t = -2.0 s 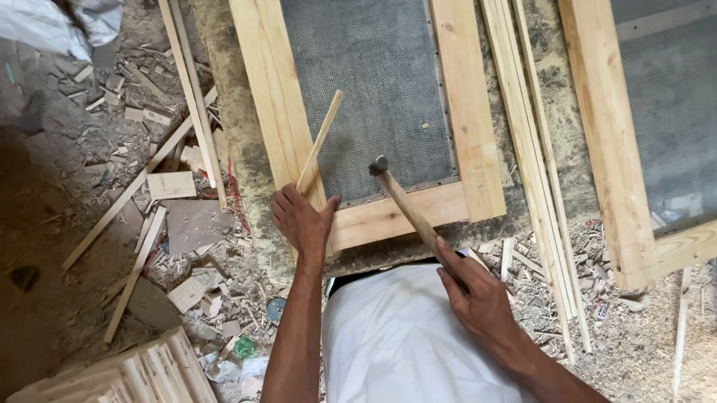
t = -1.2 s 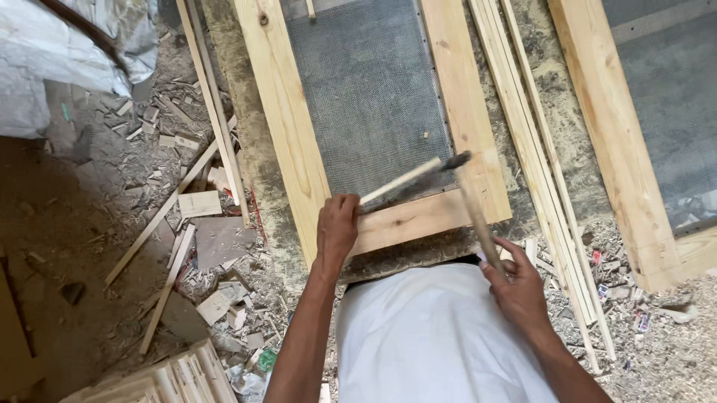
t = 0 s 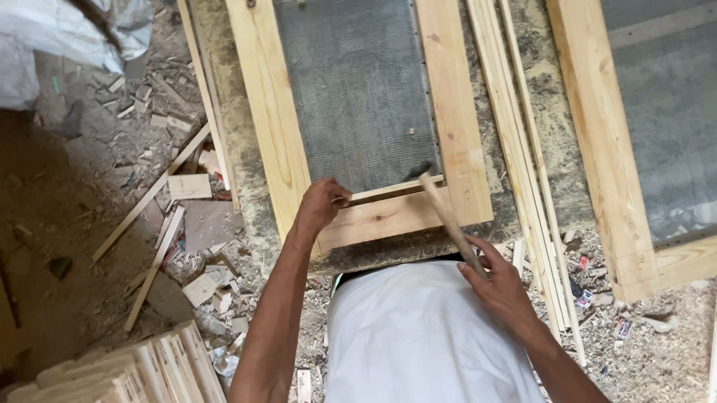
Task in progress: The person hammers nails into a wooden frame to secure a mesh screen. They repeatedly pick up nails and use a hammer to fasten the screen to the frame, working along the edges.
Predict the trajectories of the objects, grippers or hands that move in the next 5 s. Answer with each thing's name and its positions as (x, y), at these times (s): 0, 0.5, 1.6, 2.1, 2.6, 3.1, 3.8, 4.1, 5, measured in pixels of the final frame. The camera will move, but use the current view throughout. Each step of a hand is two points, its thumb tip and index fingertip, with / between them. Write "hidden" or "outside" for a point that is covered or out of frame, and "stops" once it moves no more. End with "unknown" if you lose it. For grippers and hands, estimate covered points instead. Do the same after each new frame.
wooden-handled hammer: (447, 219) (417, 210) (415, 216) (410, 205) (412, 72) (424, 60) (425, 56) (425, 56) (385, 221)
left hand: (347, 203)/(352, 195) (319, 213)/(320, 203) (326, 211)/(325, 206) (336, 205)/(334, 200) (315, 57)/(316, 54) outside outside (311, 123)/(316, 113) (318, 194)/(317, 188)
right hand: (461, 266)/(464, 239) (436, 258)/(437, 228) (438, 270)/(436, 247) (432, 247)/(435, 225) (423, 114)/(428, 95) (430, 105)/(432, 98) (428, 102)/(433, 94) (426, 103)/(431, 100) (405, 263)/(410, 250)

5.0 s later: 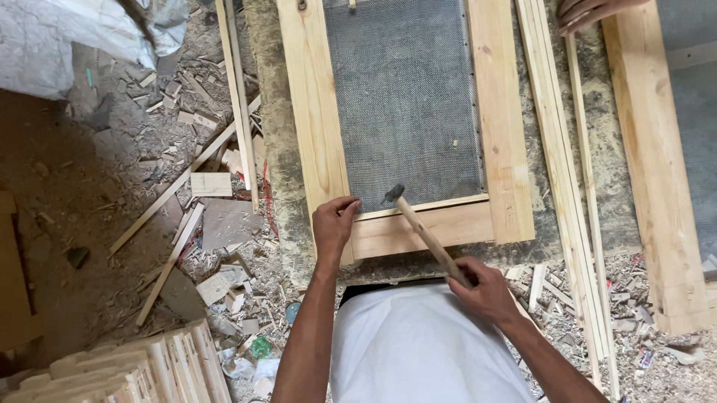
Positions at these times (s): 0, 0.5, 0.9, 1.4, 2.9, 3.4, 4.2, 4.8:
wooden-handled hammer: (427, 236) (426, 237) (421, 234) (418, 223) (401, 183) (402, 198) (396, 180) (397, 183)
left hand: (359, 204)/(358, 198) (366, 206)/(365, 200) (366, 205)/(365, 200) (368, 207)/(365, 202) (369, 207)/(345, 208) (367, 209)/(345, 213) stops
right hand: (447, 281)/(452, 267) (451, 289)/(450, 258) (449, 281)/(441, 255) (454, 263)/(441, 243) (442, 212)/(428, 187) (436, 213)/(423, 196) (434, 201)/(423, 183) (432, 204)/(423, 186)

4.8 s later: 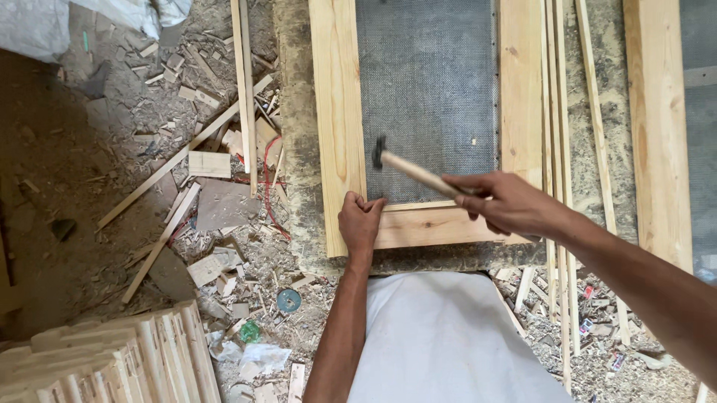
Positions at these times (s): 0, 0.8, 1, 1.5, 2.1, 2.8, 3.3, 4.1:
wooden-handled hammer: (427, 178) (445, 167) (458, 197) (467, 205) (433, 191) (427, 185) (429, 213) (433, 219)
left hand: (385, 202)/(364, 209) (388, 203)/(367, 208) (389, 208)/(368, 206) (422, 235)/(418, 206) (417, 234)/(418, 203) (413, 238)/(417, 204) (414, 234)/(416, 206) (413, 236)/(415, 211)
right hand: (463, 202)/(451, 183) (484, 199)/(470, 173) (497, 229)/(483, 207) (505, 242)/(489, 216) (475, 224)/(456, 202) (467, 229)/(453, 202) (462, 247)/(446, 222) (473, 252)/(450, 227)

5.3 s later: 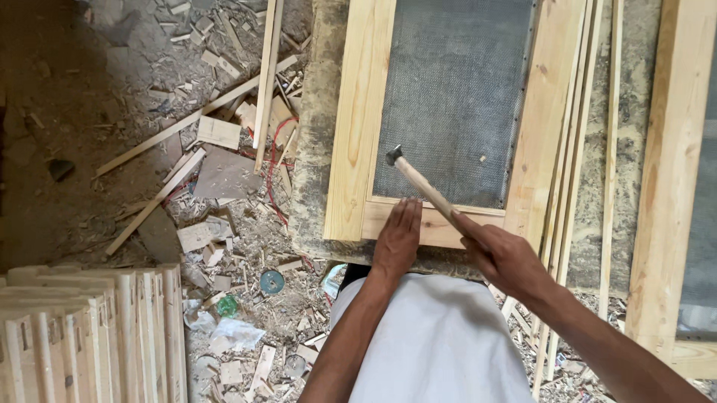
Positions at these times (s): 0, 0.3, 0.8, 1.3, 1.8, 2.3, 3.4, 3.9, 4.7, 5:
wooden-handled hammer: (435, 198) (436, 210) (437, 211) (433, 207) (439, 210) (435, 213) (448, 178) (431, 213) (444, 149) (448, 154)
left hand: (412, 232)/(419, 203) (410, 233)/(417, 208) (410, 236)/(418, 208) (410, 234)/(418, 207) (418, 250)/(420, 202) (416, 223)/(419, 206) (417, 219)/(422, 201) (420, 219)/(419, 204) (441, 234)/(421, 192) (381, 185)/(382, 176)
right hand: (468, 246)/(457, 218) (477, 243)/(459, 226) (482, 239)/(462, 224) (478, 237)/(459, 221) (479, 245)/(463, 223) (482, 240)/(464, 226) (484, 229)/(473, 197) (462, 258)/(453, 229) (430, 195)/(450, 182) (433, 199)/(451, 189)

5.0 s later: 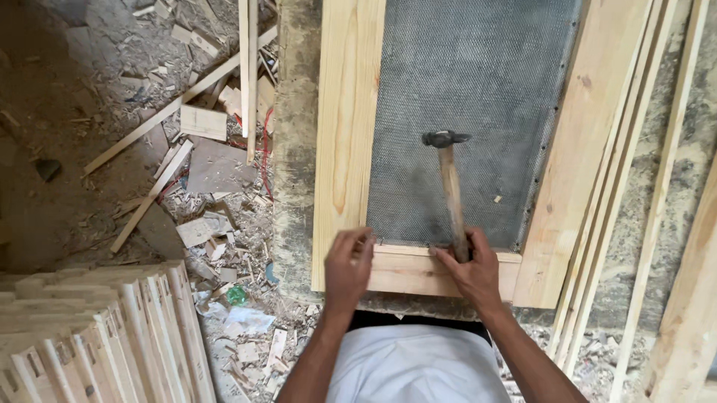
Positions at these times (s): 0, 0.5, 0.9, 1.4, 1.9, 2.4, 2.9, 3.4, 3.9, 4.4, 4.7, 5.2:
wooden-handled hammer: (453, 195) (448, 195) (432, 204) (429, 205) (427, 206) (428, 207) (437, 269) (441, 269) (431, 282) (433, 283) (435, 282) (446, 262)
short thin wooden strip: (445, 253) (443, 251) (442, 254) (442, 256) (443, 257) (445, 264) (438, 270) stops
left hand: (370, 242)/(371, 229) (379, 238)/(382, 240) (379, 233)/(384, 252) (382, 244)/(386, 241) (381, 239)/(385, 236) (386, 255)/(384, 254) stops
right hand: (434, 251)/(455, 239) (428, 250)/(450, 235) (429, 254)/(443, 243) (430, 256)/(441, 247) (428, 257)/(442, 251) (429, 260)/(444, 253) (468, 322)/(459, 279) (480, 318)/(468, 275) (472, 328)/(457, 286) (473, 333)/(457, 289) (472, 332)/(460, 289) (484, 316)/(471, 270)

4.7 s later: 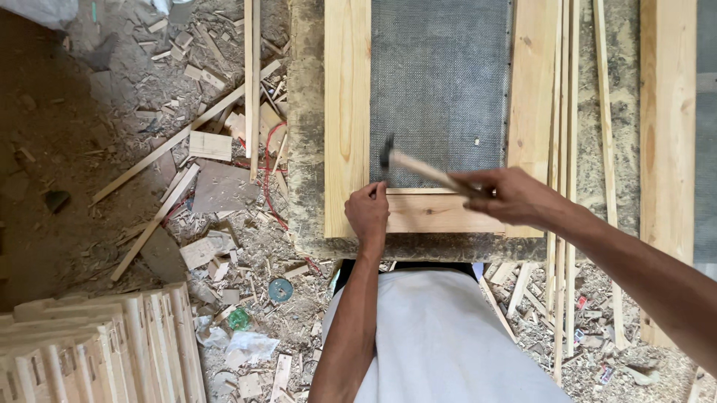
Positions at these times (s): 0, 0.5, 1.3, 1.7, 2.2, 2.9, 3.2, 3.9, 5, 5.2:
wooden-handled hammer: (434, 175) (440, 153) (439, 174) (438, 159) (433, 178) (446, 141) (435, 153) (429, 194) (433, 121) (424, 182)
left hand: (389, 186)/(388, 186) (389, 185)/(386, 185) (421, 209)/(424, 189) (421, 208)/(423, 187) (430, 209)/(423, 187) (424, 209)/(422, 187) (422, 207)/(423, 187) (429, 207)/(423, 196) (417, 208)/(422, 186) (429, 205)/(422, 189)
right hand: (469, 206)/(455, 181) (476, 188)/(461, 160) (475, 209)/(464, 184) (475, 206)/(464, 174) (471, 219)/(458, 195) (477, 196)/(468, 162) (474, 201)/(462, 173) (459, 224)/(448, 200) (475, 160)/(459, 128) (454, 202)/(436, 182)

